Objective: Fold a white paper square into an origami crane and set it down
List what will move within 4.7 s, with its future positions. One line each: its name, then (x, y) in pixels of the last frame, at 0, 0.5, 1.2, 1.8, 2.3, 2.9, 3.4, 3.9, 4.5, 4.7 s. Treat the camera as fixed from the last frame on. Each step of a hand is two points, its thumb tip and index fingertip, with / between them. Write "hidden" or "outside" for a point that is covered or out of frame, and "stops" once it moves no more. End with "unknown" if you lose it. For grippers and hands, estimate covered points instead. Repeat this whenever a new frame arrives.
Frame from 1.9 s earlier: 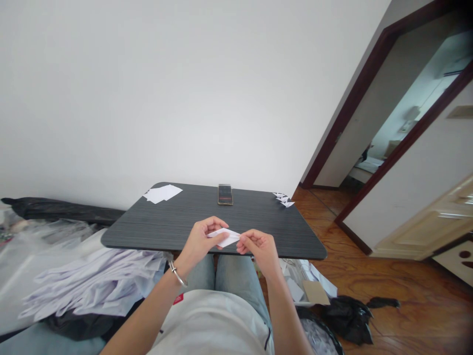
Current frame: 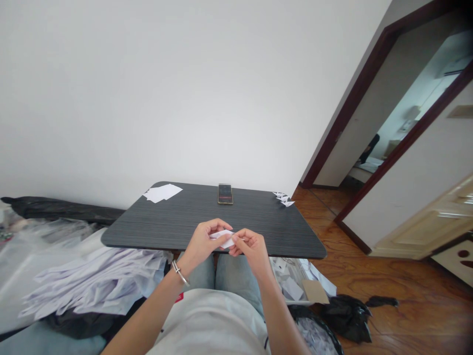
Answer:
folded white origami paper: (225, 239) (228, 236) (226, 237) (229, 238) (228, 238) (227, 236) (228, 230) (230, 229) (229, 232) (229, 233)
left hand: (233, 236)/(231, 232) (230, 232)/(228, 224) (232, 235)/(230, 227) (227, 235)/(227, 224) (225, 232)/(226, 217) (227, 232)/(226, 220) (226, 226)/(225, 222) (230, 228)/(224, 230) (236, 240)/(236, 236) (234, 238)/(229, 230)
right hand: (232, 236)/(232, 241) (241, 235)/(241, 240) (232, 236)/(233, 241) (236, 236)/(238, 242) (238, 235)/(239, 241) (239, 233)/(236, 239) (241, 231)/(236, 236) (231, 235)/(231, 243) (237, 232)/(236, 236) (237, 231)/(238, 235)

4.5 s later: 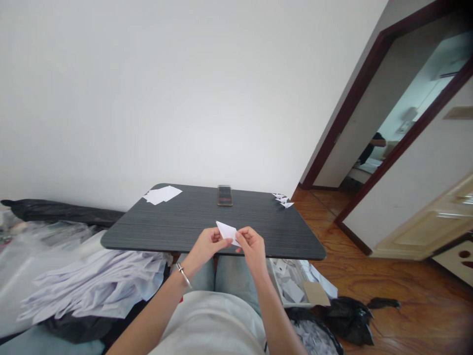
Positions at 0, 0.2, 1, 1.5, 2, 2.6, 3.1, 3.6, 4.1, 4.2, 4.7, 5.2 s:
folded white origami paper: (228, 233) (228, 234) (233, 238) stops
left hand: (235, 241)/(235, 237) (233, 239)/(228, 231) (234, 239)/(234, 234) (231, 238)/(235, 236) (226, 235)/(229, 237) (231, 237)/(230, 238) (232, 236)/(230, 236) (233, 236)/(230, 237) (232, 237)/(230, 239) (233, 238)/(230, 239) (232, 238)/(230, 234) (226, 236)/(221, 235)

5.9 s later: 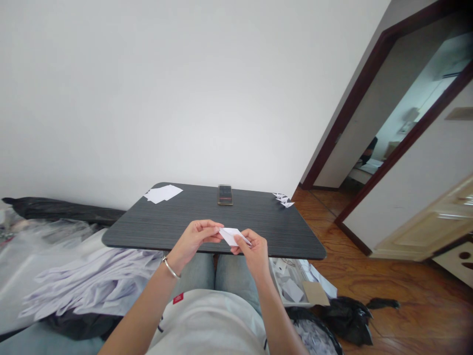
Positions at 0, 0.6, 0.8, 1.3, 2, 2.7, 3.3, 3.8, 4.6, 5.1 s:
left hand: (221, 229)/(225, 228) (229, 232)/(228, 233) (228, 232)/(227, 234) (224, 226)/(222, 235) (221, 226)/(222, 236) (228, 233)/(225, 238) (226, 232)/(227, 241) (225, 233)/(225, 232) (222, 232)/(221, 237) (221, 230)/(222, 237)

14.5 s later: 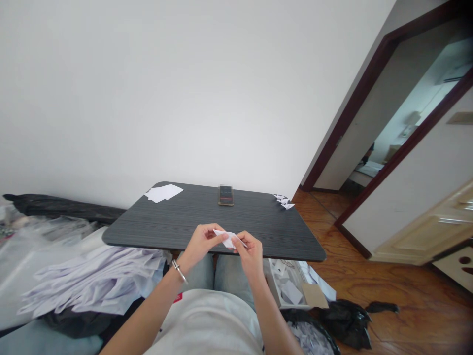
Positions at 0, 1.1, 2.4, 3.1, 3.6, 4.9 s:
right hand: (233, 238)/(231, 245) (232, 238)/(232, 247) (239, 234)/(234, 227) (232, 237)/(232, 237) (230, 237)/(230, 235) (233, 239)/(232, 241)

